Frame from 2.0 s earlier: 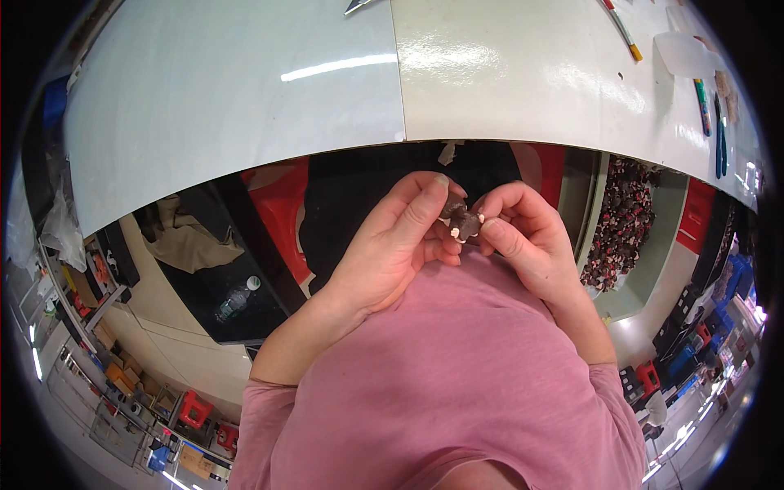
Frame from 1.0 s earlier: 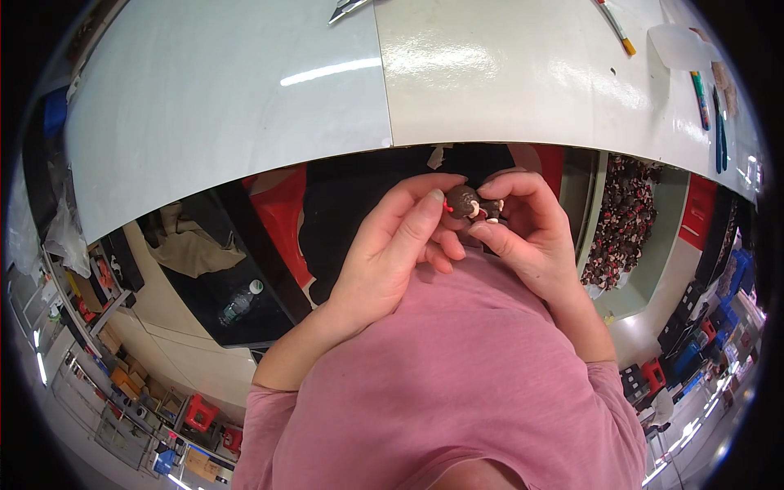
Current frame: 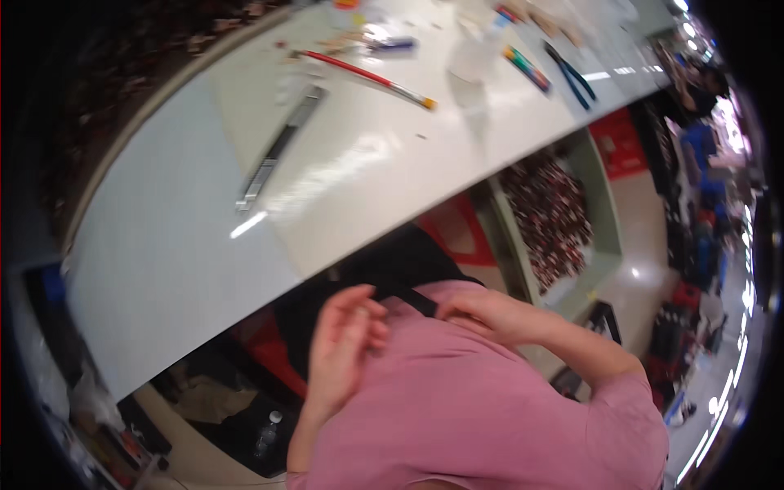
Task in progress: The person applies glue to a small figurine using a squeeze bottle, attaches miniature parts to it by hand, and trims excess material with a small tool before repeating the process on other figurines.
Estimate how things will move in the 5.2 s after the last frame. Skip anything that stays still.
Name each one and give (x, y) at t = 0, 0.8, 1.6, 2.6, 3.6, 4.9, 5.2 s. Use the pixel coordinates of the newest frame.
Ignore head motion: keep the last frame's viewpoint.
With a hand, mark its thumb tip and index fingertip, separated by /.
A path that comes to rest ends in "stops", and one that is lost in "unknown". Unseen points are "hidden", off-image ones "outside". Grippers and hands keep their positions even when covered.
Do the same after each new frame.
small brown figurine: hidden (144, 82) (346, 340) (378, 310) (366, 298) (357, 304) (323, 330)
left hand: (367, 314)/(374, 289) (161, 79)/(146, 73) (356, 360)/(327, 305) (351, 304)/(361, 289) (335, 289)/(356, 280) (348, 323)/(350, 297) (326, 341)/(322, 315)
right hand: (459, 325)/(451, 319) (470, 324)/(464, 315) (438, 306)/(436, 285) (414, 303)/(409, 288) (484, 379)/(485, 377) (484, 263)/(493, 264) (601, 284)/(602, 278)

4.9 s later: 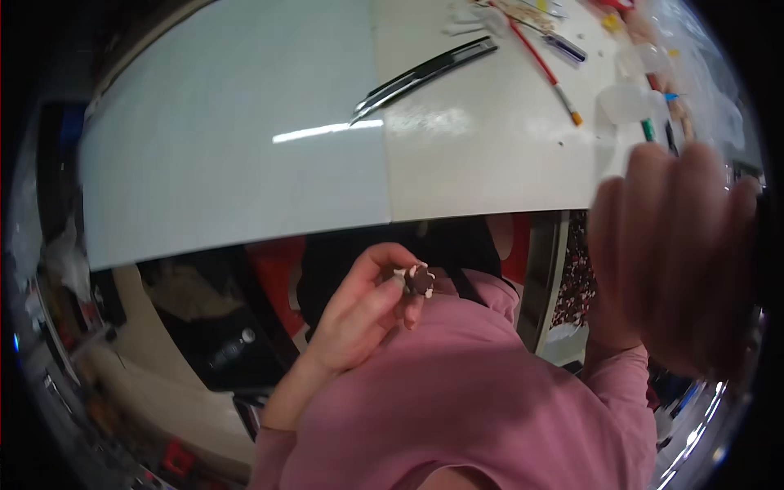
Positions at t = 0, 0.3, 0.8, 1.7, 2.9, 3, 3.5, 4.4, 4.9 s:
small brown figurine: (416, 281) (370, 293) (381, 304) (400, 300) (377, 317) (375, 310) (377, 286) (409, 297) (407, 293)
black and silver utility knife: (424, 75) (424, 75) (424, 75) (424, 75) (424, 75) (424, 75) (379, 70) (444, 292) (442, 291)
left hand: (400, 297)/(410, 270) (368, 307)/(375, 277) (365, 316)/(363, 289) (383, 313)/(378, 293) (378, 341)/(399, 279) (378, 335)/(397, 276) (384, 316)/(386, 251) (406, 310)/(418, 269) (402, 304)/(414, 265)
right hand: (622, 312)/(622, 315) (648, 361)/(650, 356) (616, 408)/(622, 395) (423, 303)/(417, 274) (425, 211)/(419, 195) (421, 145)/(399, 122) (387, 83)/(357, 60) (421, 311)/(432, 286) (419, 304)/(435, 284)

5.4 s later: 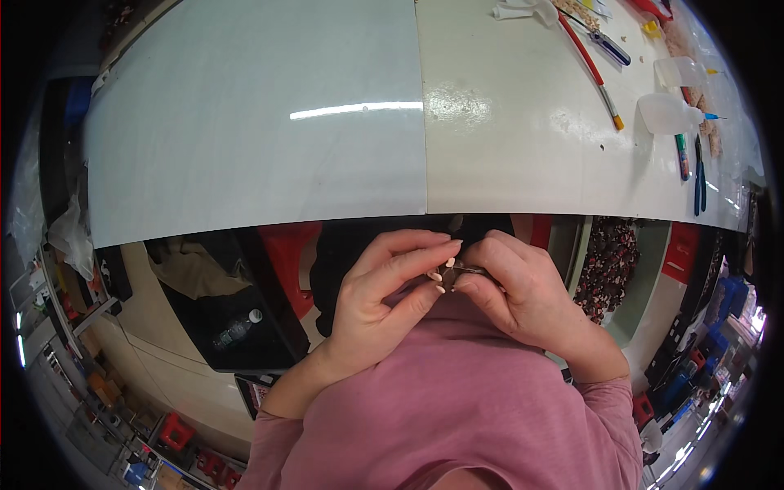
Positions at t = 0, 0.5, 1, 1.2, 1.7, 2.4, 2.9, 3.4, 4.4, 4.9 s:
black and silver utility knife: (474, 271) (472, 271) (474, 269) (475, 268) (476, 268) (490, 265) (486, 266) (487, 264) (485, 262) hidden

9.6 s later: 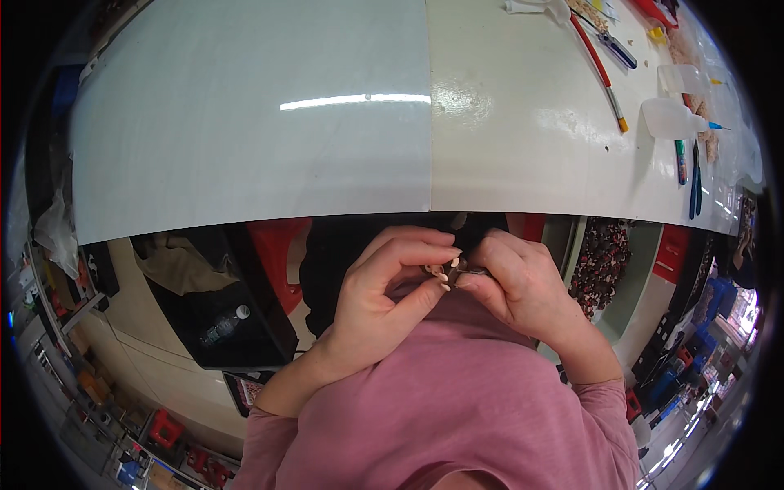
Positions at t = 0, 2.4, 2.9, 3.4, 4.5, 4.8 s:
black and silver utility knife: (475, 272) (472, 268) (471, 268) (471, 267) (530, 268) (522, 267)
right hand: (456, 285)/(484, 267) (453, 281)/(483, 263) (451, 281)/(481, 262) (452, 281)/(481, 261) (535, 244)/(516, 257) (519, 239)/(505, 255)

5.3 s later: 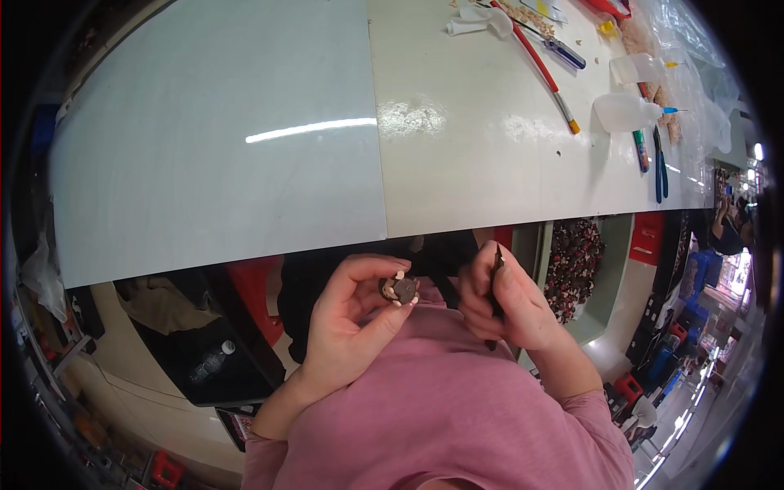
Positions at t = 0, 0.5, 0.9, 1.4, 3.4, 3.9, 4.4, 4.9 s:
small brown figurine: (401, 289) (399, 287) (417, 293) (415, 297) hidden hidden hidden hidden
black and silver utility knife: (496, 292) (490, 281) (476, 287) (443, 295) (444, 287) (447, 286) stops
left hand: (406, 307)/(397, 269) (408, 305)/(400, 267) (414, 309)/(416, 269) (412, 309)/(418, 277) unknown
right hand: (506, 261)/(489, 293) (502, 229)/(489, 282) (465, 295)/(459, 294) (433, 308)/(445, 292) (429, 300)/(454, 286) (432, 299)/(455, 283) stops

